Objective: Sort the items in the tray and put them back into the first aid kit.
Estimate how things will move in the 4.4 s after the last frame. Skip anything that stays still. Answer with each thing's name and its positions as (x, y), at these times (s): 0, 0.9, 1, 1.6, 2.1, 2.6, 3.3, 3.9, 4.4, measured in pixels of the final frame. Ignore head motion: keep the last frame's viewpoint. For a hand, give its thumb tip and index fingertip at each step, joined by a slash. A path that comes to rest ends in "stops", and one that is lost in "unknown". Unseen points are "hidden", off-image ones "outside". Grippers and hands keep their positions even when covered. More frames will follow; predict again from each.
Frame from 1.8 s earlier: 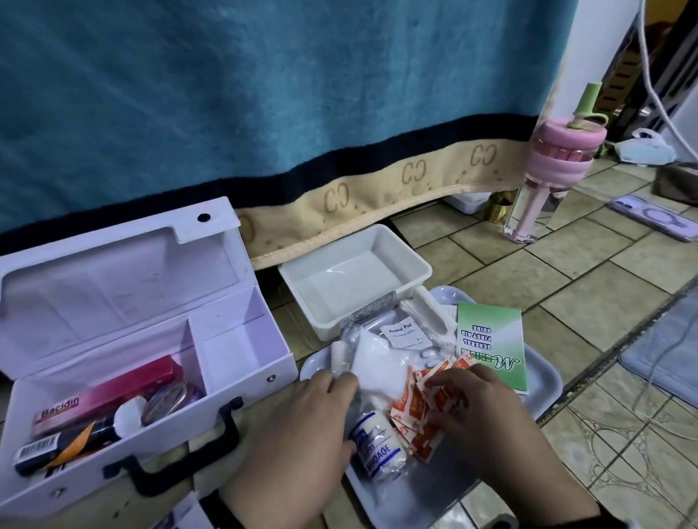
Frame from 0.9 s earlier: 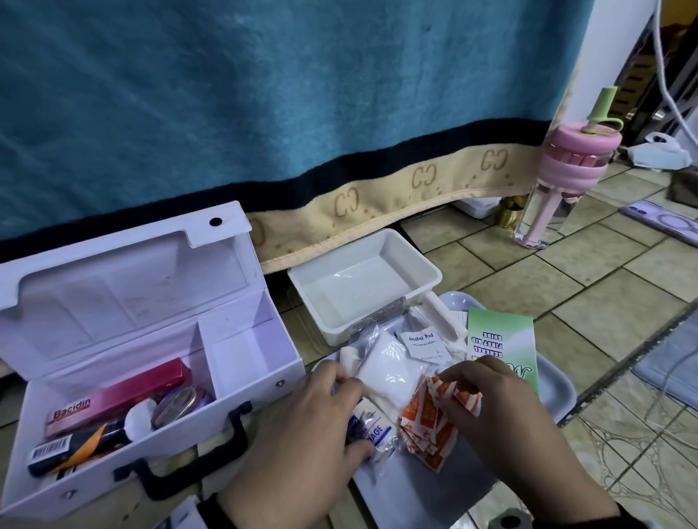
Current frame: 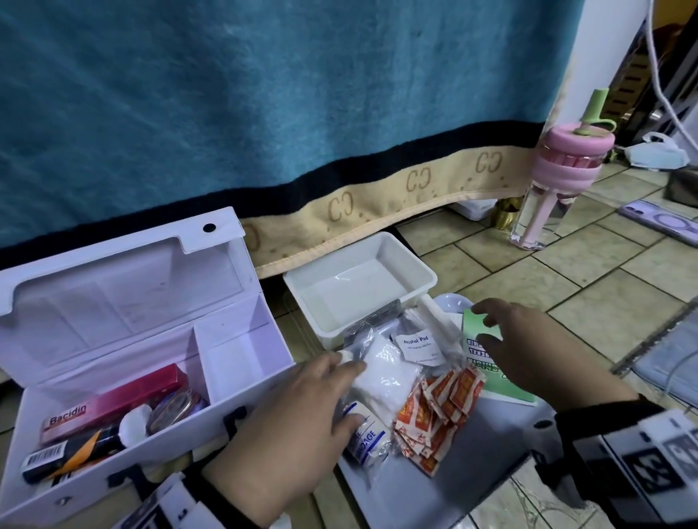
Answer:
blister pack of small white pills: (372, 321) (372, 321) (372, 321) (372, 321) (372, 321) (375, 317) (312, 285) outside outside
blister pack of large oval pills: hidden hidden hidden hidden hidden hidden (398, 282) (29, 348) (8, 376)
left hand: (372, 400)/(376, 344) (393, 448)/(369, 374) (392, 449)/(367, 374) (396, 444)/(371, 363) (401, 447)/(370, 364) (360, 321)/(356, 309) (289, 313)/(283, 327) (39, 400)/(13, 422) outside
right hand: (478, 338)/(468, 305) (409, 354)/(397, 354) (410, 358)/(392, 347) (414, 355)/(397, 350) (428, 329)/(422, 336) (441, 378)/(416, 352) (424, 288)/(417, 285) (94, 313)/(91, 326) (50, 343)/(49, 351)

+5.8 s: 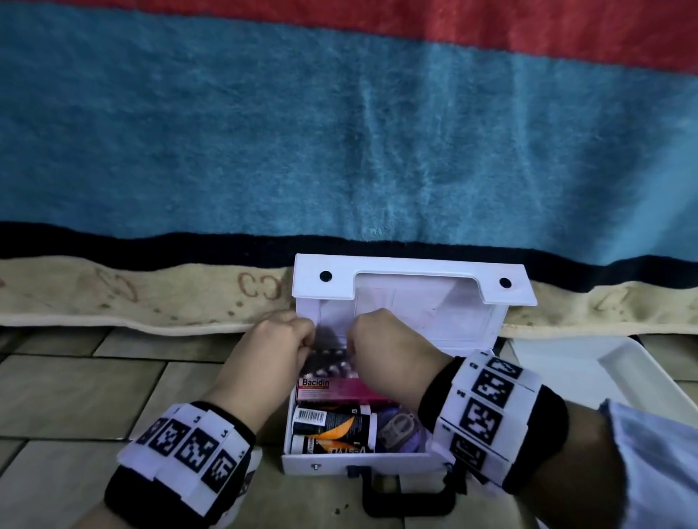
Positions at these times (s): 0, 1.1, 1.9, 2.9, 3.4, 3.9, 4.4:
blister pack of large oval pills: (327, 365) (348, 362) (336, 365) stops
bandage roll with blue label: hidden hidden outside (513, 422) (496, 432) (503, 439) (511, 446)
left hand: (307, 346)/(312, 351) (345, 362)/(347, 355) outside/(643, 501) (507, 433)/(494, 414) (484, 415)/(499, 410) (548, 433)/(565, 423) outside
right hand: (364, 342)/(366, 365) (422, 344)/(412, 344) outside outside/(672, 509) outside outside outside

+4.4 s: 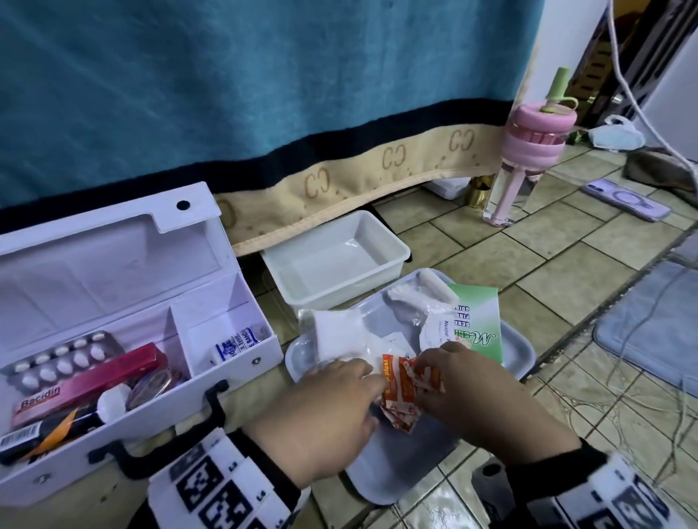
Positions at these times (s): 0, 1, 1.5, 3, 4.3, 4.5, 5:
white gauze pad packet: (339, 334) (341, 298) (214, 289) (207, 314) hidden hidden hidden
flat white gauze pad packet: (382, 351) (382, 351) (329, 365) (190, 333) (154, 330) stops
small white gauze roll: hidden (329, 345) (329, 345) hidden (325, 349) (253, 298) (219, 349)
pile of orange plasters: (407, 388) (330, 399) stops
left hand: (378, 405)/(386, 377) (334, 320)/(352, 306) (192, 280)/(189, 264) (146, 390)/(172, 383) (174, 401)/(178, 390) stops
right hand: (412, 386)/(407, 359) (371, 361)/(369, 331) (341, 357)/(336, 346) (240, 334)/(230, 337) (324, 349)/(313, 343) (231, 304)/(245, 305) (226, 337)/(210, 337)

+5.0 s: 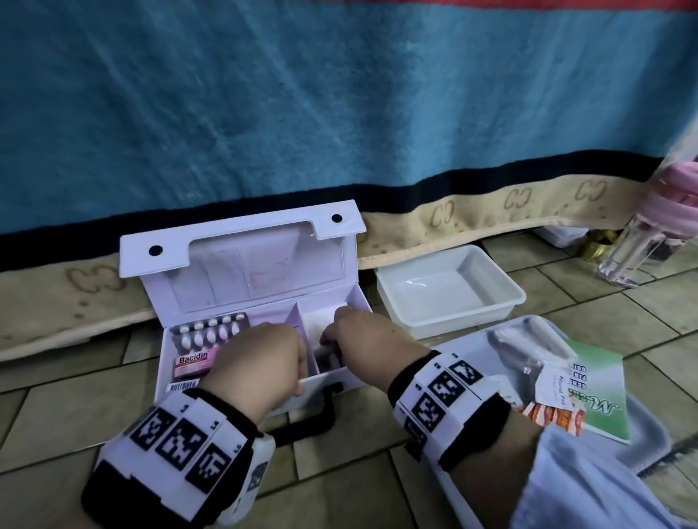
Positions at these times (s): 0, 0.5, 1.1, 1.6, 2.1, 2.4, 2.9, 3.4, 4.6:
white gauze roll: (550, 338) (550, 338) (550, 324) (367, 309) (357, 323) (351, 330) (343, 342) stops
gauze in clear wrapper: (520, 346) (520, 346) (520, 346) (520, 346) (520, 346) (520, 346) (502, 341) (478, 300) (335, 317)
left hand: (296, 387)/(302, 377) (299, 388)/(303, 377) (299, 389)/(303, 380) (296, 386)/(301, 383) (297, 385)/(303, 381) (299, 387)/(302, 383) (301, 386)/(303, 382) (300, 385)/(304, 380) (355, 358)/(347, 359)
right hand: (345, 342)/(327, 338) (550, 315)/(563, 318) (553, 312)/(573, 308) (358, 304)/(355, 298) (347, 346)/(332, 345) (360, 323)/(343, 306) (510, 355)/(517, 345) (459, 295)/(470, 291) (630, 370)/(626, 366)

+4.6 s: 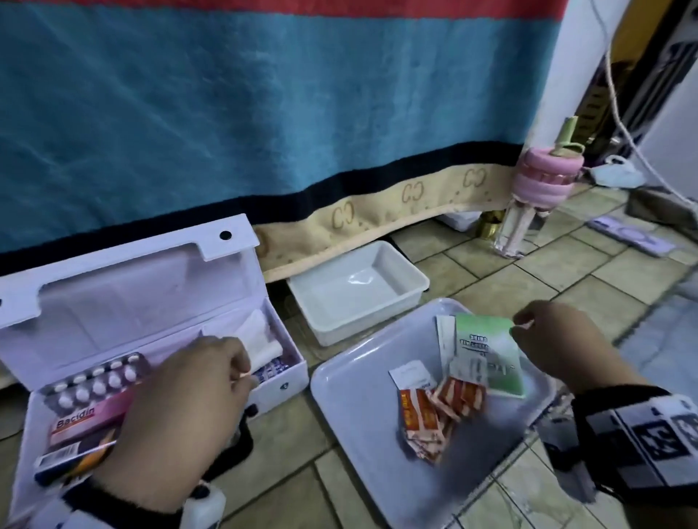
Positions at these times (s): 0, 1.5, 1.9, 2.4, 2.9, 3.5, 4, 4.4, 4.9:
green first aid guide: (487, 353) (481, 245) (264, 271) (76, 307) outside (30, 283) (52, 305) (58, 316) (75, 321)
white lined card: (445, 344) (434, 262) (219, 311) outside (75, 386) (64, 379) (60, 395) (66, 395) (73, 391)
left hand: (261, 378)/(249, 381) (377, 361)/(365, 360) (223, 295)/(225, 280) outside (33, 370)/(18, 376) (13, 363)/outside (12, 379)/outside (20, 379)/outside (24, 375)/outside
right hand: (515, 333)/(513, 330) (505, 255)/(497, 262) (314, 268)/(306, 283) (135, 281)/(145, 291) (70, 213)/(94, 228) (84, 259)/(92, 266) (89, 261)/(54, 262) (105, 281)/(75, 293) (114, 285)/(85, 290)

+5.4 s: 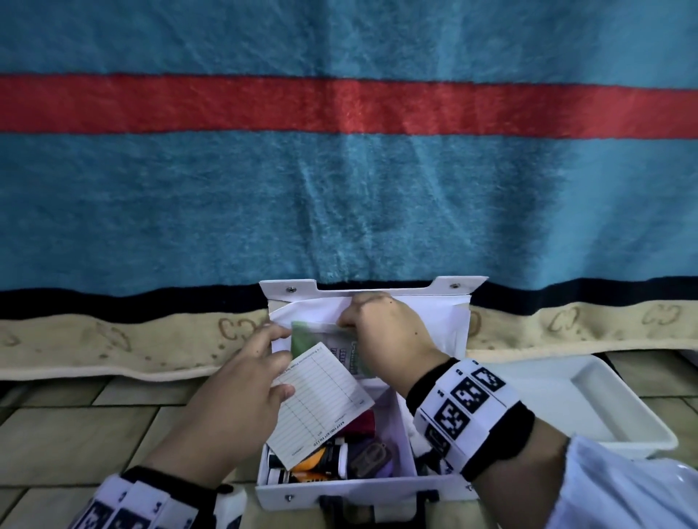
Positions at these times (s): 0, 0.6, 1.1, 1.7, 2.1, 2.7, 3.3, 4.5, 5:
white lined card: (317, 404) (343, 332) (398, 276) (403, 346) stops
orange plaster strip: hidden hidden hidden hidden hidden hidden hidden (422, 368) (386, 329)
left hand: (300, 376)/(285, 388) (325, 326)/(329, 321) (345, 360)/(337, 302) (329, 379)/(332, 333) (330, 369)/(336, 323) (333, 360)/(333, 296) (386, 481)/(405, 503) (383, 474)/(379, 474) (380, 468)/(379, 458)
right hand: (364, 331)/(338, 323) (364, 353)/(362, 341) (430, 278)/(431, 285) (437, 312)/(414, 316) (439, 314)/(416, 314) (488, 331)/(452, 313) outside (430, 369)/(427, 374) (384, 326)/(380, 321)

